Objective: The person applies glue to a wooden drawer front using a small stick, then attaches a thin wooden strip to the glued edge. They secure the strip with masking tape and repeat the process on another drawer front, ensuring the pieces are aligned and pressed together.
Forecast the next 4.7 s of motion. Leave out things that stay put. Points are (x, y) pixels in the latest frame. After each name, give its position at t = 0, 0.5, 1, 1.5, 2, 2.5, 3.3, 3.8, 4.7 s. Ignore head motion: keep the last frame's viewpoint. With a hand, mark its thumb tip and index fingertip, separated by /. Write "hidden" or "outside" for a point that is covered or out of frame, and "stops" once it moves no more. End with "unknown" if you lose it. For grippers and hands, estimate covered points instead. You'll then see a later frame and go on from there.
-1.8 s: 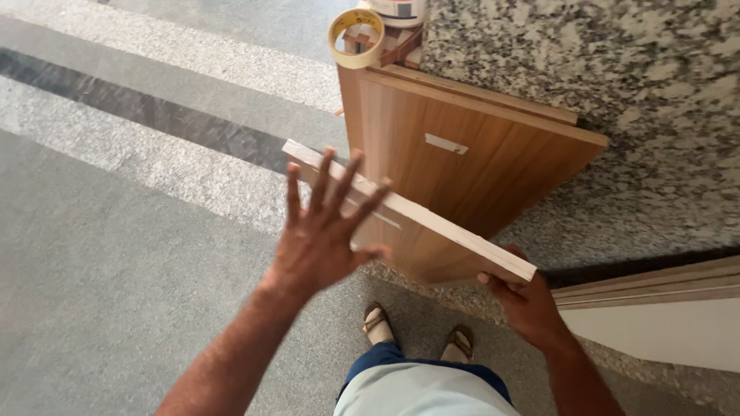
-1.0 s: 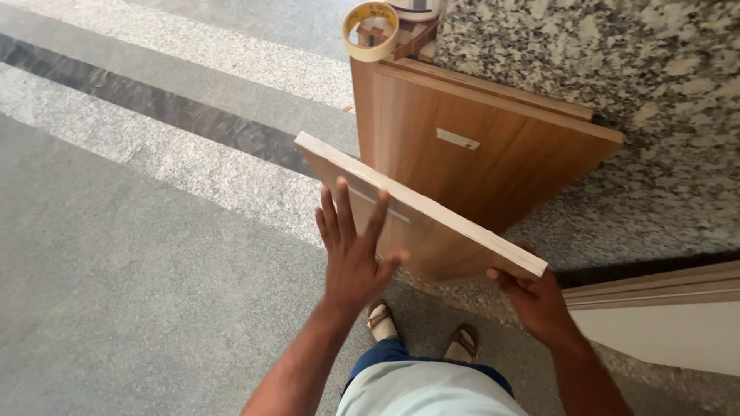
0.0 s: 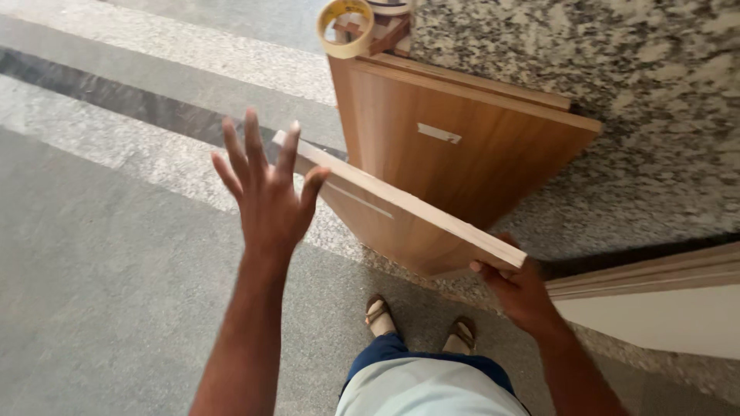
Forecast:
wooden drawer front with thin white stripe: (402, 224) (389, 218) (384, 213) (374, 212) (364, 209) (394, 225) (399, 217) (418, 227) (421, 228)
left hand: (338, 171)/(307, 127) (538, 344)/(535, 259) (494, 319)/(483, 250) (506, 296)/(489, 226) (464, 211)/(466, 212) (407, 242)/(370, 172) (395, 245)/(391, 211) (380, 241)/(384, 194) (341, 204)/(324, 160)
right hand: (474, 264)/(474, 252) (474, 273)/(484, 232) (468, 257)/(464, 239) (459, 257)/(460, 233) (455, 262)/(458, 240) (463, 257)/(464, 237) (471, 255)/(470, 236) (487, 263)/(493, 249) (482, 259)/(494, 245)

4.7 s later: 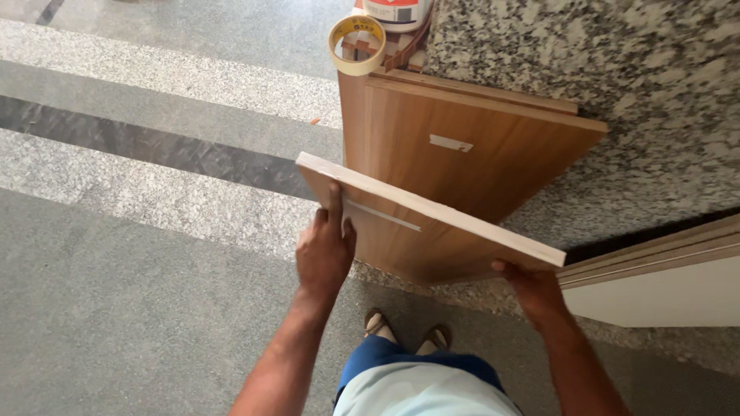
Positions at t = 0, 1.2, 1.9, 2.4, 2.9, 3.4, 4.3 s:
wooden drawer front with thin white stripe: (425, 237) (427, 258) (420, 250) (442, 256) (406, 252) (411, 248) (405, 240)
thin orange-brown wooden edge strip: (408, 50) (420, 37) (373, 97) (457, 296) (421, 230) (421, 221) (425, 220)
left hand: (349, 221)/(331, 178) (401, 59)/(419, 32) (233, 157)/(211, 115) (331, 209)/(348, 165) (301, 167)/(300, 137) (309, 166)/(297, 140) (318, 187)/(323, 175)
right hand: (491, 261)/(498, 246) (494, 281)/(518, 275) (585, 313)/(574, 243) (650, 303)/(566, 238) (591, 265)/(575, 272) (575, 248)/(583, 269) (569, 244)/(582, 244)

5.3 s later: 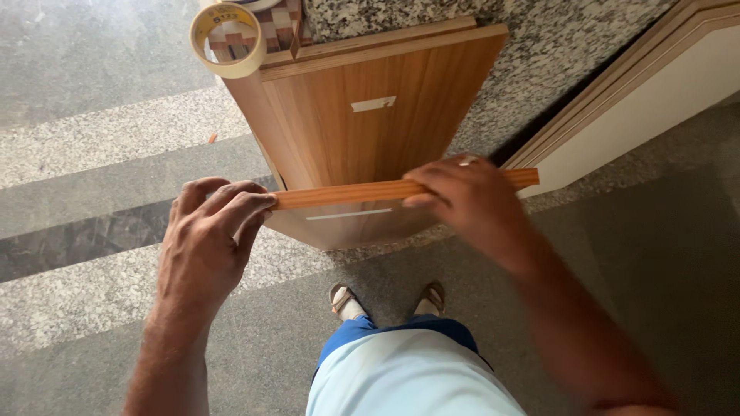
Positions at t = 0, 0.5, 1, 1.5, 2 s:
thin orange-brown wooden edge strip: (399, 190) (398, 187) (385, 185) stops
left hand: (270, 214)/(271, 201) (272, 212)/(273, 200) (411, 247)/(400, 176) (353, 237)/(326, 181) (353, 230)/(313, 187)
right hand: (405, 206)/(408, 180) (491, 196)/(492, 169) (497, 187)/(500, 162) (499, 187)/(500, 164) (488, 187)/(490, 163)

